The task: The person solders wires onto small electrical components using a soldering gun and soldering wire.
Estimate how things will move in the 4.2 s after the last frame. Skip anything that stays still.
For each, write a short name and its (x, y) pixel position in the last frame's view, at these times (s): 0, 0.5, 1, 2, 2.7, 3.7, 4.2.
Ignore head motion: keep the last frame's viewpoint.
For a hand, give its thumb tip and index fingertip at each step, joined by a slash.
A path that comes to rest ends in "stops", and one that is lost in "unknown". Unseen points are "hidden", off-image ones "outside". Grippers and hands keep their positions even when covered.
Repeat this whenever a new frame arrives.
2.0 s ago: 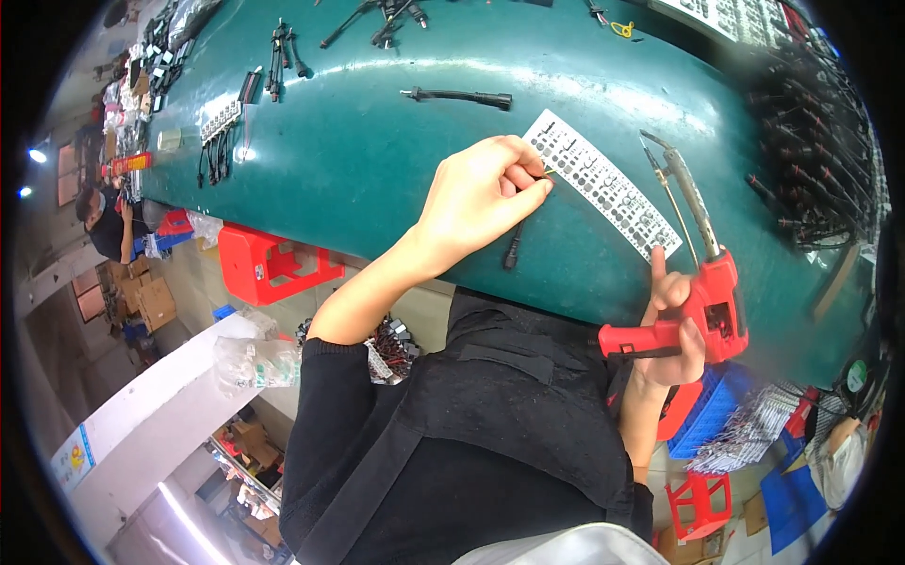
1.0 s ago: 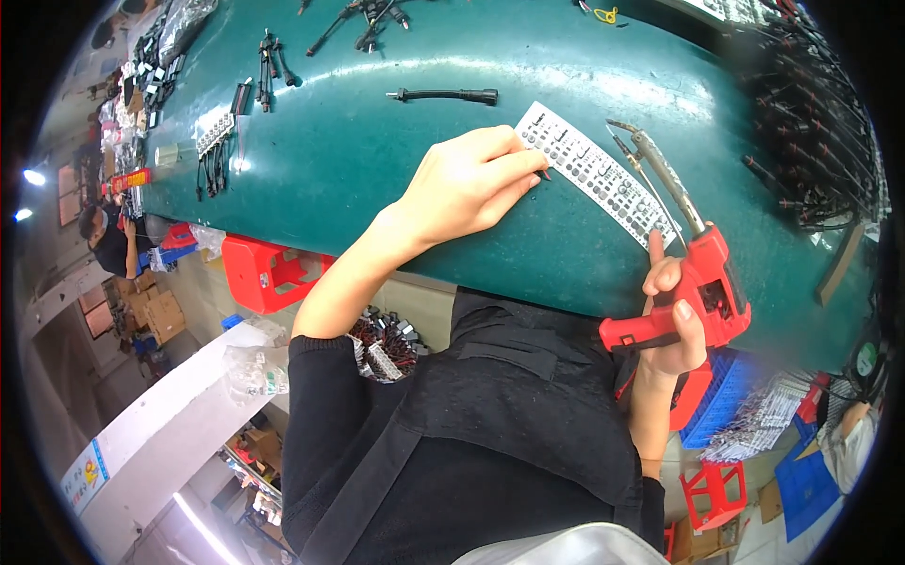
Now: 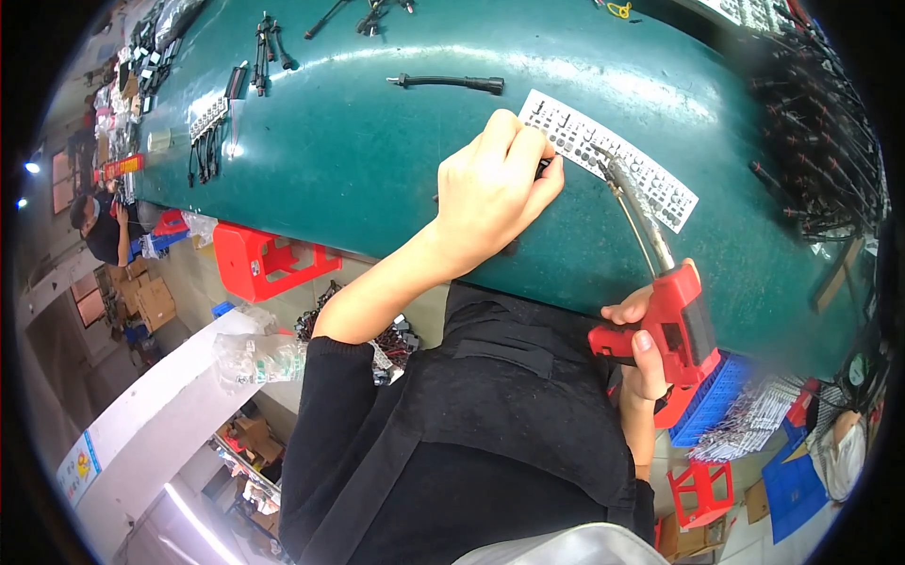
red soldering gun: (674, 304) (659, 297) (655, 291) (744, 259) (728, 245) (657, 297) (655, 296)
short black connector cable: (520, 219) (544, 228) (546, 229) (548, 229) hidden hidden hidden
left hand: (554, 165)/(541, 156) (555, 168)/(548, 154) (556, 167)/(548, 157) (556, 166)/(547, 157) (541, 153)/(557, 141) stops
right hand: (641, 331)/(675, 258) (627, 327)/(662, 253) (619, 321)/(656, 251) (729, 292)/(739, 213) (715, 278)/(715, 207) (620, 321)/(660, 258) (618, 322)/(661, 257)

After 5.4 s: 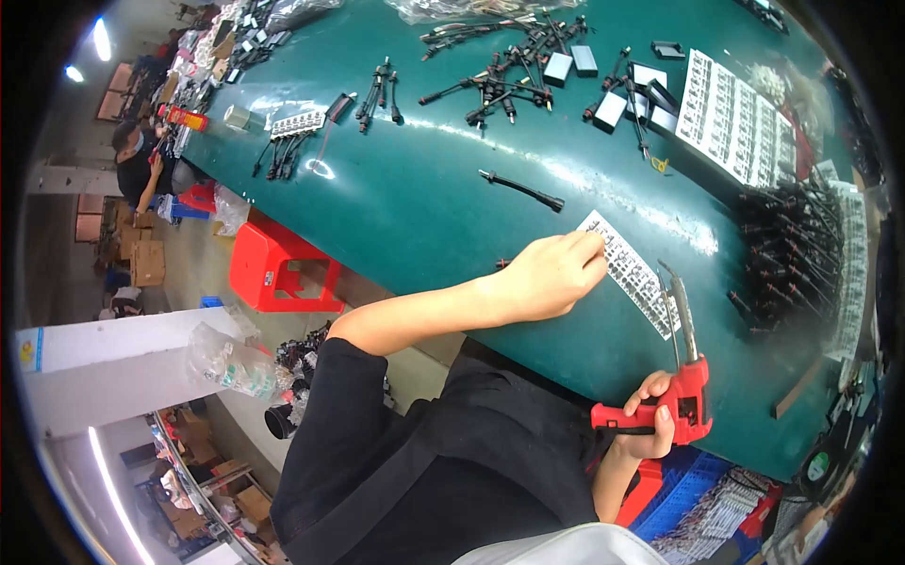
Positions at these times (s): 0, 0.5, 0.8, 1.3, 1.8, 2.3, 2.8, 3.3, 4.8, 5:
red soldering gun: (686, 387) (684, 385) (691, 389) (680, 374) (674, 377) (720, 374) (661, 393) (648, 383) (697, 375) (698, 369)
short black cable with red ring: (495, 100) (507, 85) (570, 201) (592, 383) (594, 381) (594, 288) (584, 271) (586, 271) (592, 267) (591, 260)
left hand: (587, 273)/(593, 263) (509, 84)/(512, 79) (554, 194)/(571, 187) (576, 392)/(589, 389) (599, 391)/(619, 371) (591, 294)/(597, 278) (593, 274)/(586, 265) (596, 275)/(582, 270) (590, 272)/(590, 258) (586, 275)/(593, 260)
right hand: (664, 409)/(695, 355) (662, 408)/(690, 355) (671, 411)/(697, 356) (627, 387)/(659, 349) (622, 386)/(658, 356) (695, 393)/(707, 352) (634, 411)/(675, 362) (616, 398)/(654, 355) (679, 396)/(694, 343) (677, 397)/(681, 353)

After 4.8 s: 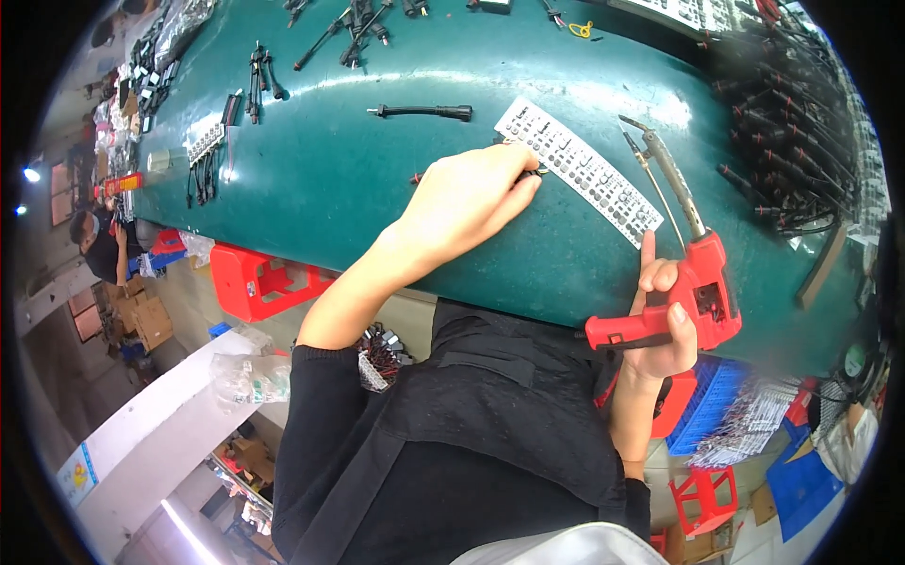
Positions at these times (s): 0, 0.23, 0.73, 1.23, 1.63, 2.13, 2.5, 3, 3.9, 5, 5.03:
red soldering gun: (700, 280) (699, 273) (698, 274) (696, 273) (685, 291) (639, 299) (636, 297) (634, 297) (689, 293) (635, 311) (635, 311)
short black cable with red ring: (526, 175) (522, 167) (520, 175) (496, 219) (506, 224) (508, 227) (509, 228) hidden hidden (492, 220) (492, 220)
right hand: (681, 311)/(687, 238) (679, 313)/(673, 254) (675, 311)/(672, 245) (668, 315)/(674, 234) (660, 326)/(683, 235) (604, 327)/(630, 269) (599, 328)/(628, 268) (599, 325)/(617, 275) (662, 325)/(689, 239) (594, 335)/(633, 275) (595, 333)/(633, 274)

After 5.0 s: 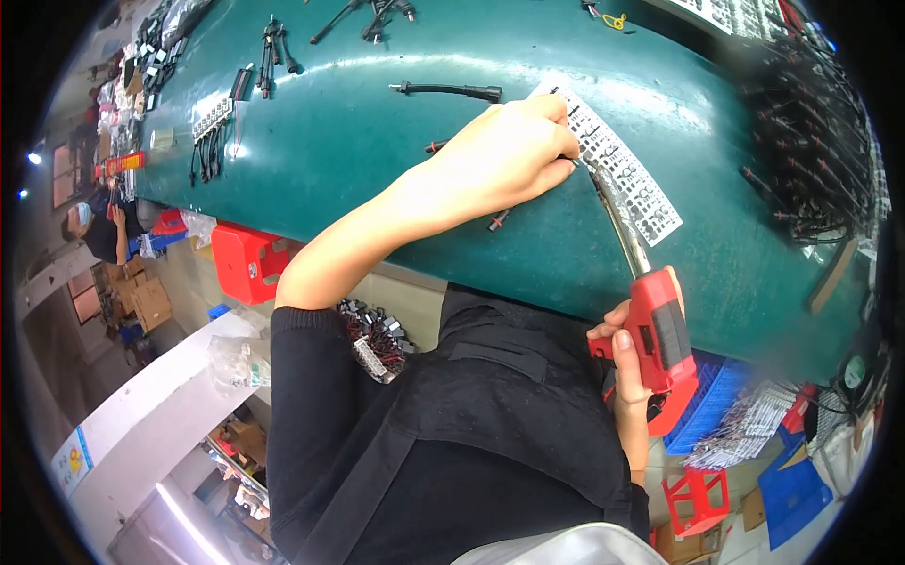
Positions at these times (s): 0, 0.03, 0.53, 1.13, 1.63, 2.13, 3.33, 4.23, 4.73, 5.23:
red soldering gun: (655, 308) (655, 307) (647, 309) (683, 318) (649, 302) (716, 315) (716, 285) (648, 311) stops
short black cable with red ring: (516, 206) (515, 206) (519, 206) (521, 207) (521, 207) (519, 208) (526, 218) (542, 216) (548, 220) (545, 223)
left hand: (564, 165)/(569, 149) (565, 165)/(570, 149) (568, 164)/(573, 149) (569, 165)/(570, 149) (570, 166)/(572, 149) (569, 167)/(569, 152) (566, 181)/(573, 159) (578, 177)/(574, 155) (581, 176)/(575, 155) unknown
right hand: (614, 330)/(653, 271) (614, 328)/(654, 270) (612, 324)/(654, 271) (645, 338)/(691, 274) (615, 319)/(656, 265) (684, 340)/(721, 260) (687, 316)/(696, 256) (611, 329)/(650, 277) (615, 332)/(659, 277) (620, 330)/(623, 303)

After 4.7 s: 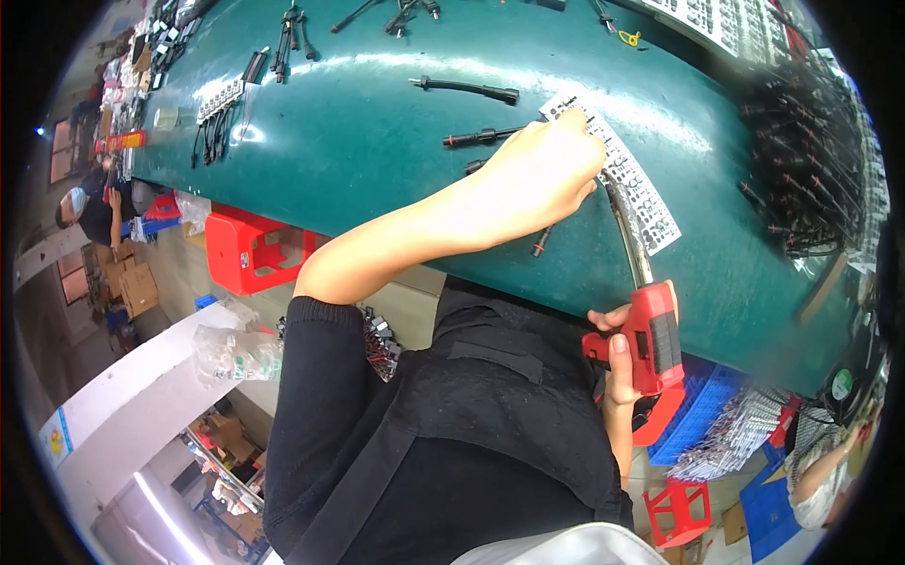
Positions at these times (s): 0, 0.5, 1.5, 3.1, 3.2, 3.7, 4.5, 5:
red soldering gun: (652, 318) (652, 313) (735, 312) (746, 278) (751, 262) (719, 160) (737, 302) (735, 304)
short black cable with red ring: (553, 222) (551, 225) (547, 231) (545, 181) stops
short black connector cable: hidden hidden hidden (377, 47) (399, 75) (400, 71) (400, 71) (452, 85)
right hand: (613, 334)/(656, 283) (618, 332)/(621, 306) (719, 343)/(730, 280) (721, 306)/(739, 255) (723, 302)/(745, 251) (705, 266)/(715, 215) (721, 323)/(722, 278) (715, 339)/(739, 262)

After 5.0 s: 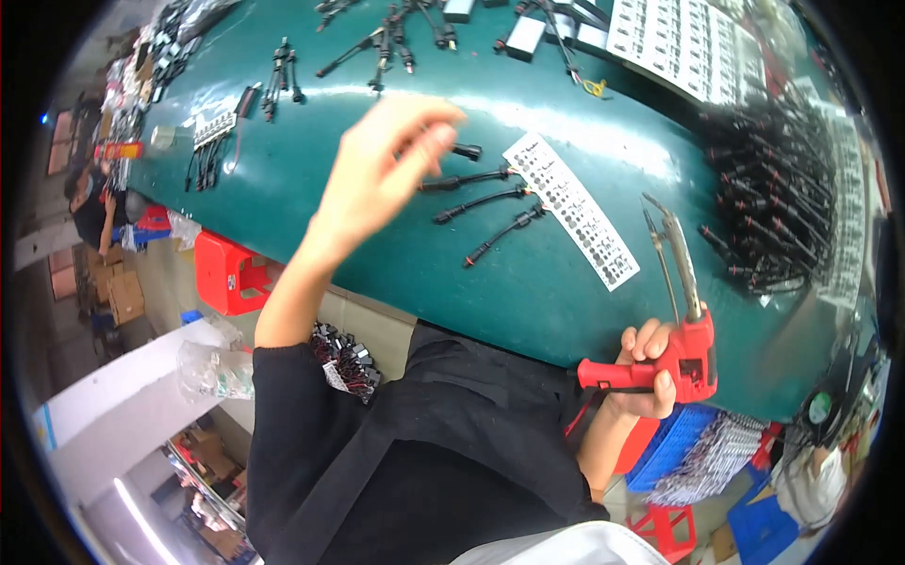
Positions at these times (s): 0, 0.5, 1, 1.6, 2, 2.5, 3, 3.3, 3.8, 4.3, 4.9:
red soldering gun: (689, 343) (646, 333) (642, 338) (637, 349) (640, 353) (635, 355) (629, 344) (628, 345) (626, 343) (680, 344) (675, 339)
short black connector cable: (417, 141) (544, 345) (562, 359) (571, 363) (572, 356) (535, 223) (538, 226) (536, 225) stops
left hand: (451, 142)/(459, 131) (558, 363)/(581, 339) (551, 367)/(567, 347) (553, 367)/(571, 356) (555, 357)/(569, 347) (543, 229)/(532, 222) stops
right hand: (666, 378)/(695, 302) (589, 356)/(653, 293) (579, 358)/(627, 300) (580, 363)/(649, 308) (576, 364)/(639, 311) (606, 376)/(643, 314) (598, 367)/(631, 307) (598, 366)/(634, 306) (595, 369)/(630, 311) (663, 378)/(677, 299) (655, 374)/(668, 292)

